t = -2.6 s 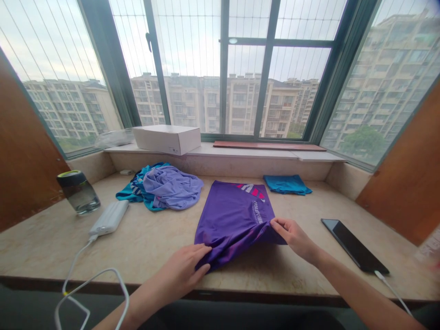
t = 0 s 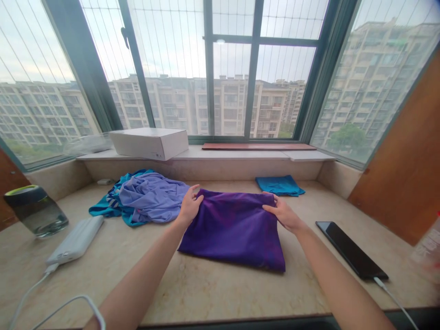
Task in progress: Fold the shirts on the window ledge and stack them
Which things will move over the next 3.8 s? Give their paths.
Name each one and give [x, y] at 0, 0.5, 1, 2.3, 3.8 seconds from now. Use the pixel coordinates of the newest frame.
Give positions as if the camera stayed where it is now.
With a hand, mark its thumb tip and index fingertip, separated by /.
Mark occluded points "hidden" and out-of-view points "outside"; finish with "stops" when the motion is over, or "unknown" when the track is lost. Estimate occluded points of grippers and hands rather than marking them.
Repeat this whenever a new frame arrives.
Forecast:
dark purple shirt: [234, 229] [232, 230] [233, 219] [241, 203] [232, 224]
left hand: [203, 197]/[200, 186] [213, 211]/[216, 207] [215, 211]/[210, 215] [215, 216]/[219, 218] [223, 220]/[228, 217]
right hand: [262, 207]/[261, 194] [249, 224]/[247, 216] [241, 224]/[238, 221] [254, 209]/[253, 210] [243, 239]/[239, 231]

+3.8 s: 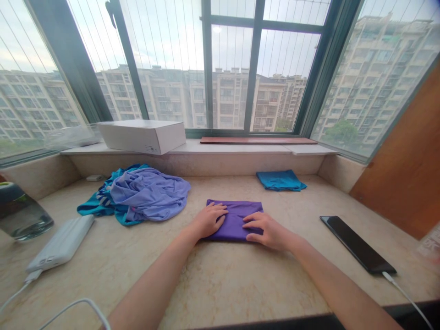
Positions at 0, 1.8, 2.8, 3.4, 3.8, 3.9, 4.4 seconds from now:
dark purple shirt: [234, 221] [243, 219] [241, 209] [241, 210] [242, 210] [241, 208] [242, 214]
left hand: [225, 217]/[230, 214] [239, 234]/[243, 233] [216, 215]/[216, 217] [209, 214]/[212, 218] [211, 213]/[213, 217] [211, 211]/[213, 215] [226, 226]/[227, 212]
right hand: [247, 237]/[242, 229] [257, 218]/[252, 213] [263, 211]/[257, 210] [260, 227]/[254, 221] [263, 222]/[257, 221] [264, 217]/[258, 217] [266, 219]/[260, 217]

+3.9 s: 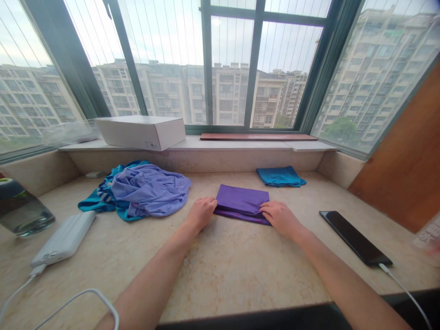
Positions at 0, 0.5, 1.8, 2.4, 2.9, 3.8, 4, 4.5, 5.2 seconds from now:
left hand: [212, 206]/[214, 210] [227, 221]/[228, 207] [233, 221]/[231, 207] [231, 222]/[237, 216] [234, 225]/[240, 221] [228, 216]/[231, 213] [230, 218]/[233, 212] [220, 216]/[228, 210] [229, 212]/[231, 205]
right hand: [264, 212]/[258, 212] [266, 213]/[260, 212] [255, 218]/[249, 218] [251, 234]/[249, 234] [254, 231]/[250, 229] [248, 231]/[240, 220] [243, 232]/[238, 226] [252, 239]/[248, 232] [261, 207]/[257, 205]

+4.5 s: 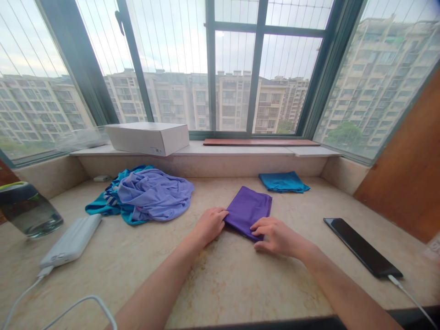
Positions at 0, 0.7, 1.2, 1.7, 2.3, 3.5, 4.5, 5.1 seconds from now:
dark purple shirt: [247, 211] [246, 205] [248, 222] [248, 223] [246, 219] [257, 221] [266, 197] [281, 179]
left hand: [222, 221]/[230, 215] [231, 217]/[234, 210] [230, 208]/[230, 204] [232, 220]/[232, 199] [231, 217]/[239, 214] [242, 210]/[242, 217] [248, 216]/[248, 218] [248, 228]/[252, 230]
right hand: [255, 245]/[251, 238] [264, 213]/[260, 211] [264, 207]/[260, 206] [260, 212]/[254, 209] [251, 240]/[246, 224] [263, 202]/[258, 205] [270, 195]/[272, 194] [283, 179]/[301, 175]

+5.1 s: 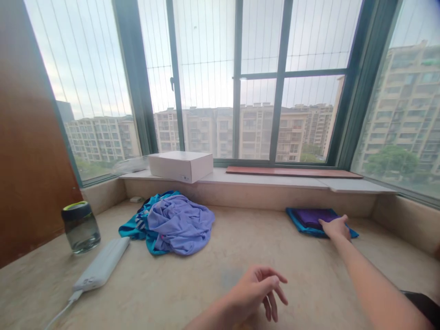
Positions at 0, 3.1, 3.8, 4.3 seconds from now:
lavender printed T-shirt: [181, 223] [276, 299] [270, 300] [270, 301]
left hand: [282, 285]/[287, 288] [245, 263]/[250, 252] [228, 245]/[232, 236] [232, 250]/[231, 233]
right hand: [320, 218]/[345, 215] [331, 241]/[321, 233] [294, 261]/[287, 260] [297, 261]/[295, 246]

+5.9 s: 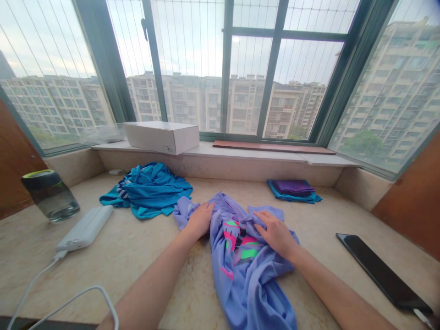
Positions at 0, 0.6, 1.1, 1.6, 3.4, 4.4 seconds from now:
lavender printed T-shirt: [244, 254] [245, 253] [243, 253] [240, 248] [249, 235] [259, 206]
right hand: [256, 224]/[251, 215] [277, 208]/[269, 200] [257, 227]/[258, 215] [251, 220]/[252, 214] [288, 308]/[274, 297] [321, 189]/[313, 193]

